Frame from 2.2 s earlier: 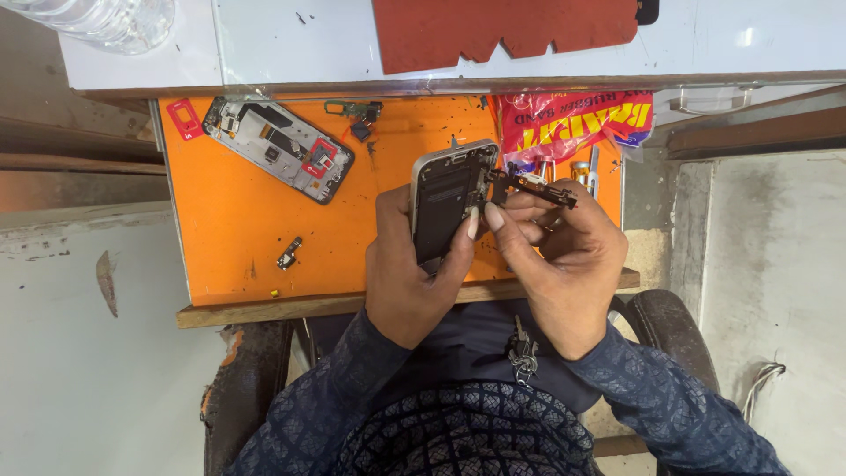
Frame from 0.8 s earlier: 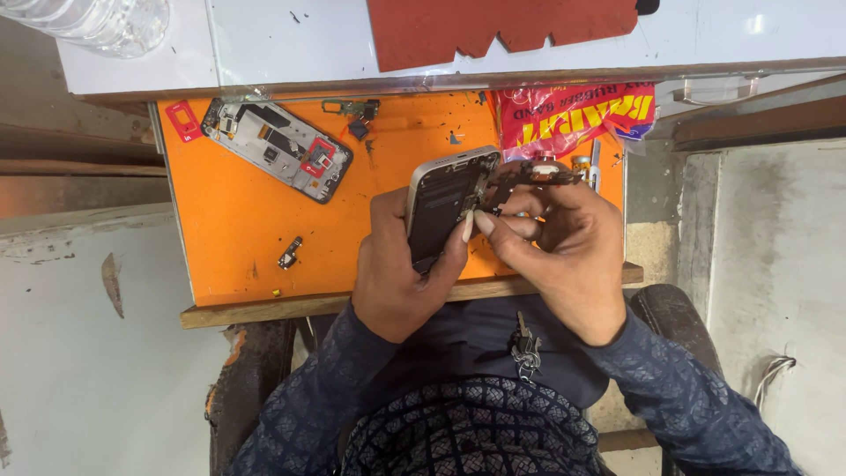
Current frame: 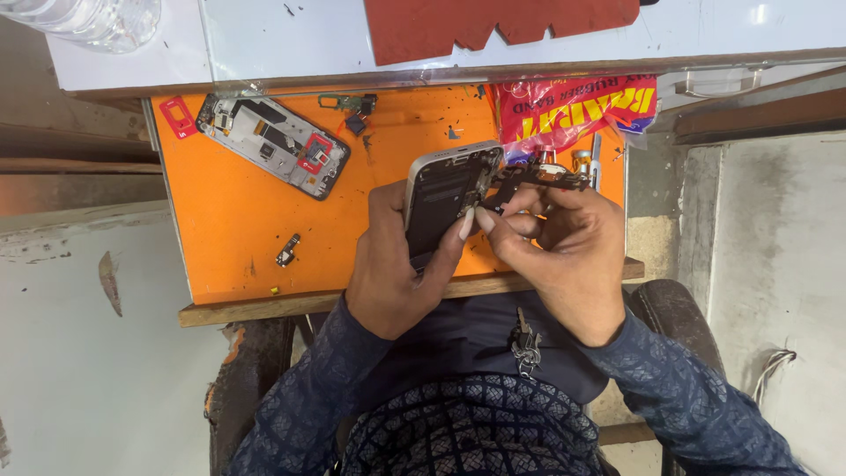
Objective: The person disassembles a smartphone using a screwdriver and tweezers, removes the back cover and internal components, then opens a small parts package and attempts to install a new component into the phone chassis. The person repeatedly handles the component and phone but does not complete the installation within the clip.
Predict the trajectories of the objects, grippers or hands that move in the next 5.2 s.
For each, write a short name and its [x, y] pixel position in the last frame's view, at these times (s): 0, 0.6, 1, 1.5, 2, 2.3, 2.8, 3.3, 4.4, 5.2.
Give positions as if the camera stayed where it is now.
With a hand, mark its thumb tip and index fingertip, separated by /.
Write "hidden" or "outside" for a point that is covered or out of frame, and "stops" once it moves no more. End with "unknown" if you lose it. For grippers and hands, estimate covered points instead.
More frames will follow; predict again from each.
right hand: [492, 224]/[505, 219] [490, 220]/[509, 171] [496, 220]/[515, 174] [492, 216]/[522, 165] [485, 219]/[518, 153] [486, 219]/[497, 207] [482, 215]/[499, 195] [482, 215]/[514, 172] stops

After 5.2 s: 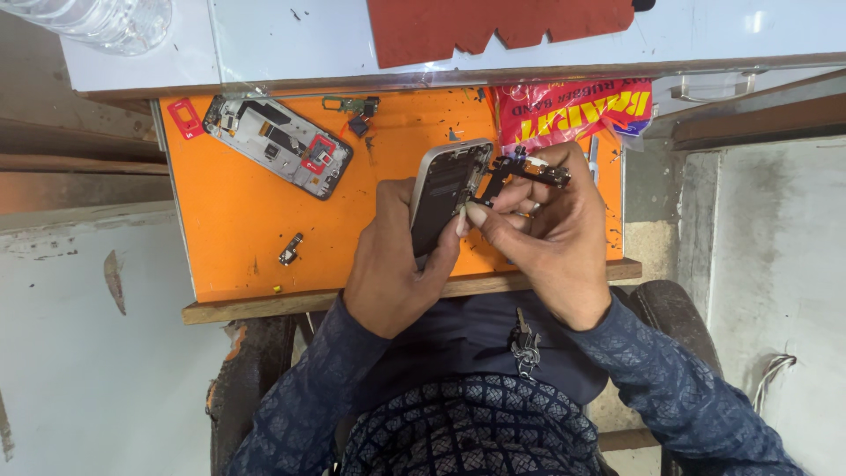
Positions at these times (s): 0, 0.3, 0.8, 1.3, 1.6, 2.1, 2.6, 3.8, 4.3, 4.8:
silver phone chassis: [444, 198] [449, 193] [454, 195] [454, 197] [448, 189] [429, 197] [432, 186] [438, 181] stops
black charging port flex cable: [518, 169] [527, 162] [529, 161] [529, 165] [527, 161] outside outside [576, 53] stops
silver screwdriver with blue cap: hidden hidden hidden hidden hidden [508, 220] [508, 220] [508, 220] [508, 220] [523, 209]
left hand: [462, 224]/[430, 192] [464, 221]/[428, 182] [463, 228]/[435, 180] [468, 225]/[439, 185] [464, 220]/[429, 177] [436, 223]/[425, 152] [438, 218]/[429, 152] [433, 225]/[424, 138] [433, 226]/[428, 142] [433, 225]/[427, 156]
right hand: [479, 214]/[519, 172] [485, 210]/[532, 163] [486, 212]/[538, 156] [488, 216]/[541, 162] [490, 212]/[536, 160] [566, 25]/outside outside [533, 211]/[537, 199] [494, 232]/[523, 233] [522, 223]/[536, 217]

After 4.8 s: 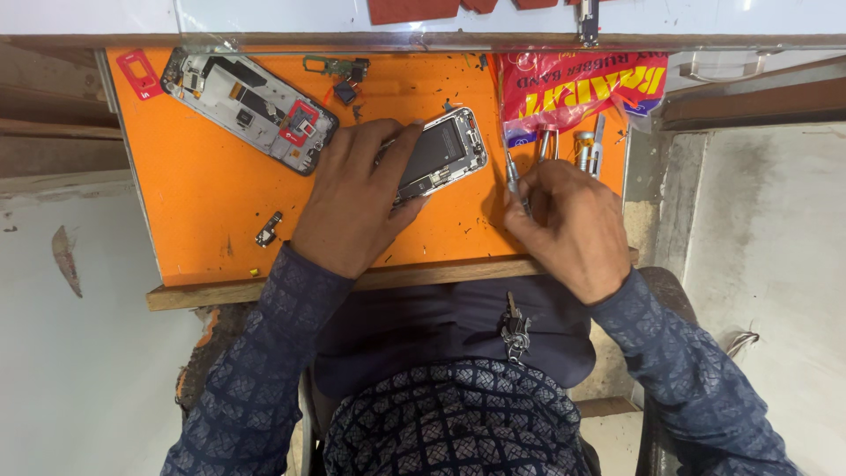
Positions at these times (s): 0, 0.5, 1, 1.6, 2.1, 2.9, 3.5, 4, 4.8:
silver phone chassis: [427, 157] [431, 157] [435, 154] [415, 154] [418, 141] [411, 125] [432, 105] [414, 90] [417, 92]
silver screwdriver with blue cap: [516, 189] [516, 191] [523, 192] [502, 204] [491, 211] stops
left hand: [419, 204]/[414, 127] [425, 205]/[418, 129] [422, 208]/[420, 123] [383, 209]/[409, 122] [387, 179]/[396, 86] [397, 131]/outside [428, 122]/[417, 56] [413, 115]/[379, 34] [417, 117]/[384, 35]
right hand: [514, 205]/[529, 198] [522, 210]/[530, 201] [547, 191]/[551, 183] [505, 226]/[517, 201] [515, 201]/[546, 200] [530, 168]/[553, 160] [521, 134]/[549, 104] [460, 108]/[452, 56] [454, 113]/[442, 64]

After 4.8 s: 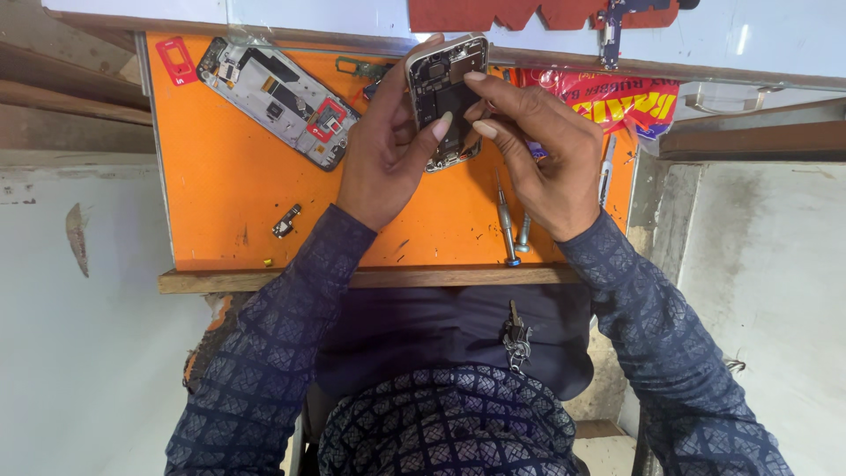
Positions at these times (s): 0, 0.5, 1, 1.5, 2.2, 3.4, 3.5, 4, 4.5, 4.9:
left hand: [445, 127]/[421, 49] [449, 127]/[428, 44] [448, 130]/[436, 50] [451, 128]/[445, 55] [452, 127]/[441, 61] [446, 130]/[430, 56] stops
right hand: [483, 124]/[477, 77] [478, 126]/[472, 78] [473, 125]/[472, 81] [475, 129]/[469, 100] [481, 125]/[471, 95] [503, 134]/[466, 91] [474, 143]/[461, 110] [470, 150]/[466, 84] [476, 135]/[473, 76] [475, 135]/[471, 76]

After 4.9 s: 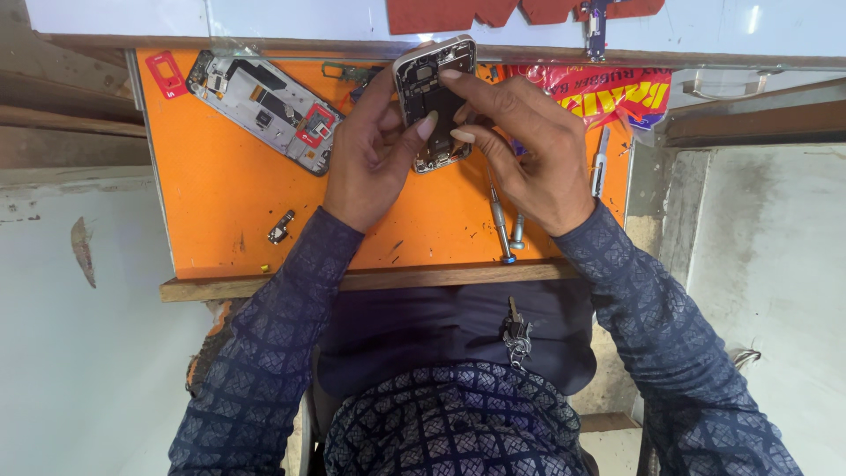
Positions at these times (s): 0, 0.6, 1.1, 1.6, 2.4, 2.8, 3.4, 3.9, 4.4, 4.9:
right hand: [460, 133]/[450, 74] [471, 125]/[446, 82] [449, 140]/[436, 71] [451, 133]/[435, 73] [480, 126]/[438, 83] [462, 132]/[443, 97] [451, 126]/[439, 89] [454, 119]/[435, 81] [454, 134]/[432, 72] [451, 139]/[432, 73]

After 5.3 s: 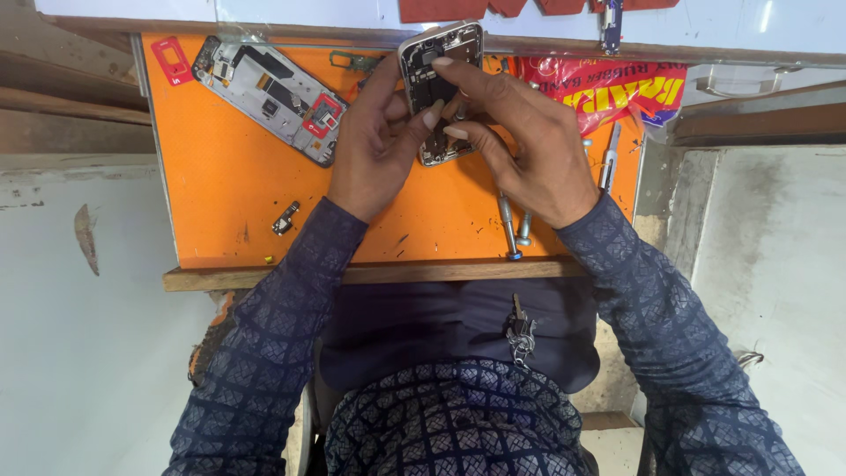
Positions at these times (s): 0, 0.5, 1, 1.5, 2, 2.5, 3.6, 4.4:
left hand: [435, 114]/[411, 41] [432, 116]/[426, 51] [433, 118]/[428, 54] [433, 118]/[424, 49] [435, 119]/[427, 49] [427, 121]/[422, 48] stops
right hand: [458, 132]/[444, 62] [449, 136]/[450, 78] [435, 136]/[442, 77] [448, 120]/[441, 78] [445, 122]/[449, 87] [445, 137]/[434, 108] [471, 122]/[434, 83] [469, 113]/[443, 70]

